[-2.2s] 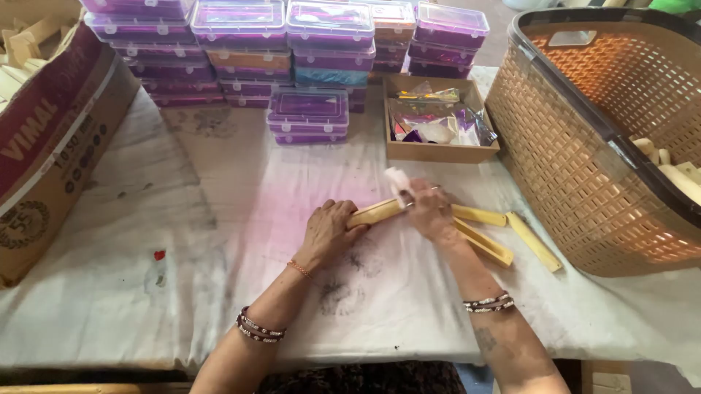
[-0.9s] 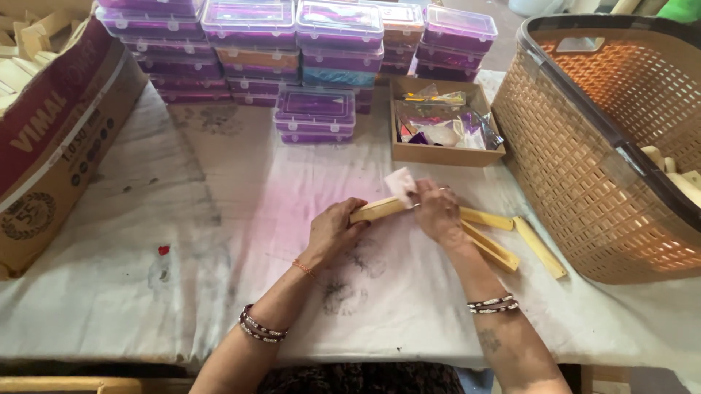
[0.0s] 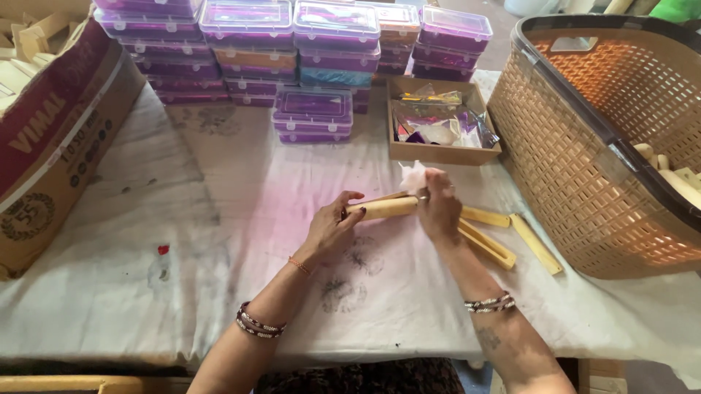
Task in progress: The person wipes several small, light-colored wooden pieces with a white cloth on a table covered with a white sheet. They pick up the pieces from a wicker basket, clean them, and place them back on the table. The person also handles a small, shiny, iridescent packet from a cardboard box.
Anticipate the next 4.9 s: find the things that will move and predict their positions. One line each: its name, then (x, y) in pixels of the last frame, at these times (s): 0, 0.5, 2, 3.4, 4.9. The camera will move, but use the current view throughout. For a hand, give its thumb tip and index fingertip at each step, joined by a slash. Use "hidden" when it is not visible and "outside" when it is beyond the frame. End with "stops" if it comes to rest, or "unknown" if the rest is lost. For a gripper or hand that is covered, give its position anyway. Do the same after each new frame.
white cloth: (414, 178) (403, 189) (368, 214) (383, 207) (404, 185)
small stack of slotted wooden pieces: (383, 207) (380, 204) hidden (369, 221) (383, 214)
left hand: (361, 211)/(361, 198) (368, 215)/(363, 200) (361, 223)/(362, 204) (368, 237)/(363, 213) (379, 240)/(372, 200)
right hand: (422, 184)/(424, 173) (411, 198)/(404, 185) (385, 205)/(378, 191) (397, 197)/(395, 187) (417, 196)/(421, 181)

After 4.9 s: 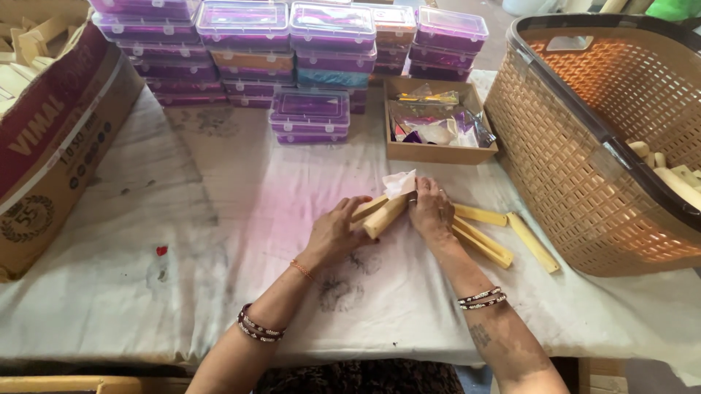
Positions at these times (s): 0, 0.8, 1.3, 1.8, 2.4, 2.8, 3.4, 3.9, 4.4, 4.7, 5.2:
white cloth: (401, 184) (364, 219) (384, 199) (406, 183) (392, 197) (376, 214) (411, 178) (401, 184) (412, 204) stops
left hand: (376, 239)/(368, 199) (362, 233)/(355, 219) (359, 217)/(359, 210) (366, 231)/(360, 212) (364, 230)/(353, 216) (361, 225)/(352, 225) (377, 245)/(366, 212) (365, 233)/(359, 216) (373, 238)/(370, 210) (371, 242)/(364, 221) (370, 242)/(363, 219)
right hand: (414, 195)/(417, 180) (383, 213)/(369, 198) (391, 203)/(397, 182) (415, 193)/(421, 181) (407, 201)/(407, 187) (386, 208)/(385, 192) (418, 186)/(419, 173) (412, 193)/(415, 186) (278, 310)/(266, 301) outside (270, 336)/(269, 344)

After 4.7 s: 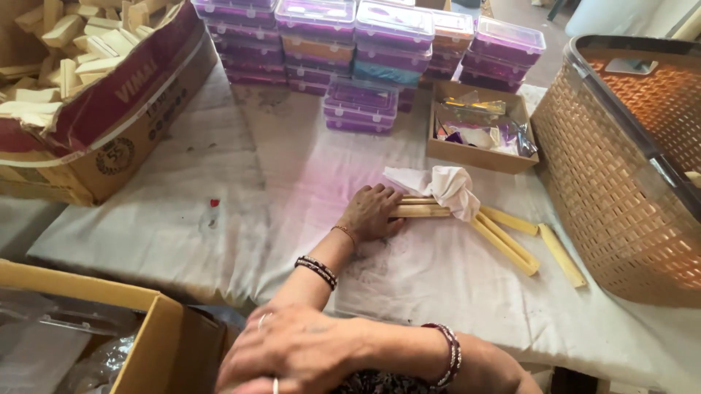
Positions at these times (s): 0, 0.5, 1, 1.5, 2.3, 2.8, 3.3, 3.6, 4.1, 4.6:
white cloth: (444, 188) (444, 188) (444, 188) (444, 188) (444, 188) (444, 188) (461, 186) (434, 182) (424, 179) (450, 195)
small stack of slotted wooden pieces: (416, 207) (416, 207) (416, 207) (416, 207) (416, 207) (416, 207) (416, 206) (416, 205) (399, 204) (411, 200)
left hand: (401, 223)/(398, 202) (400, 223)/(397, 200) (400, 222)/(397, 201) (401, 221)/(398, 199) (401, 222)/(401, 198) (401, 221)/(399, 198) (402, 222)/(403, 195) (400, 213)/(398, 197) (390, 211)/(394, 195) (393, 210)/(395, 198)
right hand: (244, 384)/(238, 372) (302, 276)/(298, 286) (263, 350)/(272, 335) (251, 355)/(258, 338) (262, 346)/(288, 323) (258, 346)/(277, 326) (403, 191)/(402, 177) (449, 187)/(451, 186) (424, 188)/(429, 175) (448, 185)/(448, 180)

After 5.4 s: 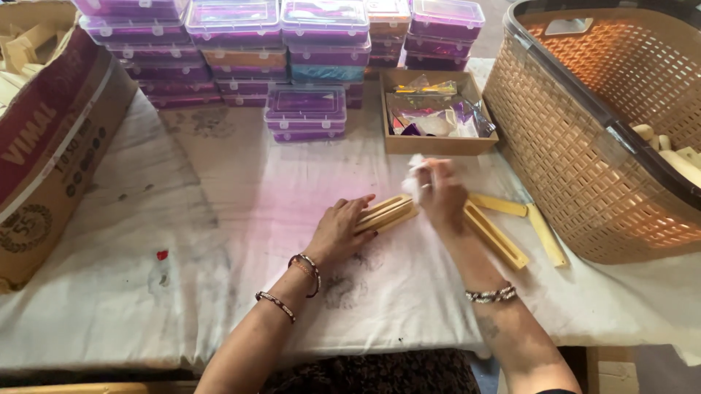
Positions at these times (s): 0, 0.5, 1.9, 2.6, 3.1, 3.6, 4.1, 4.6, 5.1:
white cloth: (417, 178) (413, 192) (429, 189) stops
handful of wooden pieces: hidden hidden hidden hidden hidden hidden (626, 146) (688, 72) (607, 26)
left hand: (373, 234)/(372, 196) (370, 231)/(359, 210) (368, 218)/(365, 203) stops
right hand: (424, 174)/(425, 168) (408, 186)/(411, 182) (562, 146)/(570, 129) (556, 151)/(560, 138) (572, 150)/(580, 149) (573, 147)/(582, 150) (584, 140)/(585, 138) (693, 59)/outside (601, 24)/outside

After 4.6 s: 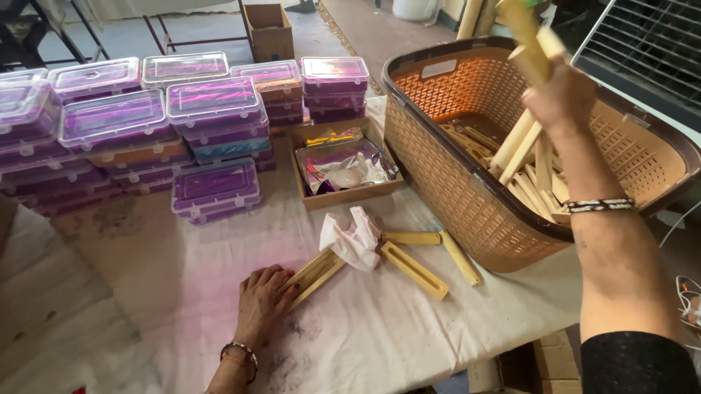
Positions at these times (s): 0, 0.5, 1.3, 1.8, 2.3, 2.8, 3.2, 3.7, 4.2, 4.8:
handful of wooden pieces: (533, 104) (443, 109) (403, 235) stops
slotted wooden piece: hidden (401, 238) (338, 329) stops
slotted wooden piece: hidden hidden hidden hidden hidden hidden (555, 151) (577, 105) (457, 185) (435, 241)
rounded wooden piece: hidden hidden hidden hidden hidden hidden (547, 137) (564, 93) (454, 166) (413, 230)
right hand: (535, 90)/(549, 58) (441, 99)/(446, 71) (421, 215)/(423, 198) (531, 201)/(515, 166) (538, 209)/(519, 204) (532, 202)/(517, 189) (558, 171)/(544, 149) (579, 130)/(570, 117) (474, 210)/(468, 191) (428, 243)/(429, 234)

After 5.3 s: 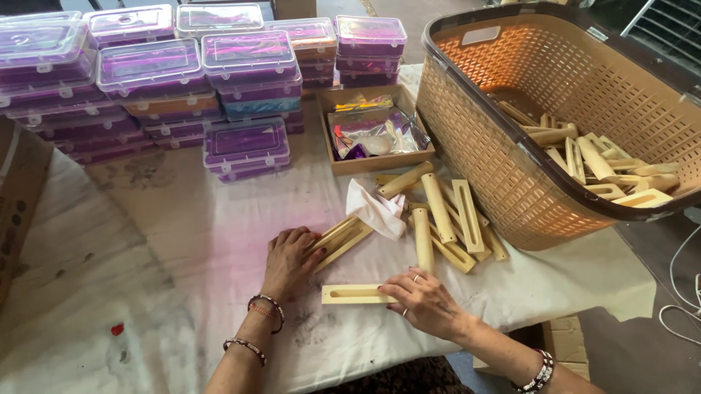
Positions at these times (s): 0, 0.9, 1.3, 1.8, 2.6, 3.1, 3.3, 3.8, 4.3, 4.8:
white cloth: (376, 210) (376, 210) (376, 210) (376, 210) (376, 210) (376, 210) (376, 210) (377, 203) (401, 193) (400, 207)
small stack of slotted wooden pieces: (338, 241) (338, 241) (337, 242) (328, 235) (281, 225) stops
slotted wooden piece: (363, 293) (460, 209) (422, 223) (367, 269) (341, 257) (325, 248) (319, 251) (323, 246) (330, 249) (330, 251)
slotted wooden piece: (468, 216) (469, 208) (430, 218) (374, 258) (364, 252) (344, 233) (324, 243) (323, 239) (331, 242) (328, 242)
left hand: (321, 251)/(317, 238) (321, 251)/(317, 235) (315, 245)/(311, 224) (315, 255)/(313, 236) (320, 262)/(318, 247) (294, 233)/(296, 212) (299, 236)/(307, 222) (318, 256)/(311, 238) (320, 266)/(316, 243) (315, 260)/(310, 249)
right hand: (389, 310)/(383, 290) (465, 238)/(474, 220) (444, 247)/(448, 233) (392, 280)/(391, 269) (372, 271)/(370, 243) (358, 246)/(360, 226) (342, 258)/(325, 241) (338, 240)/(331, 225) (369, 209)/(374, 189) (341, 256)/(335, 227)

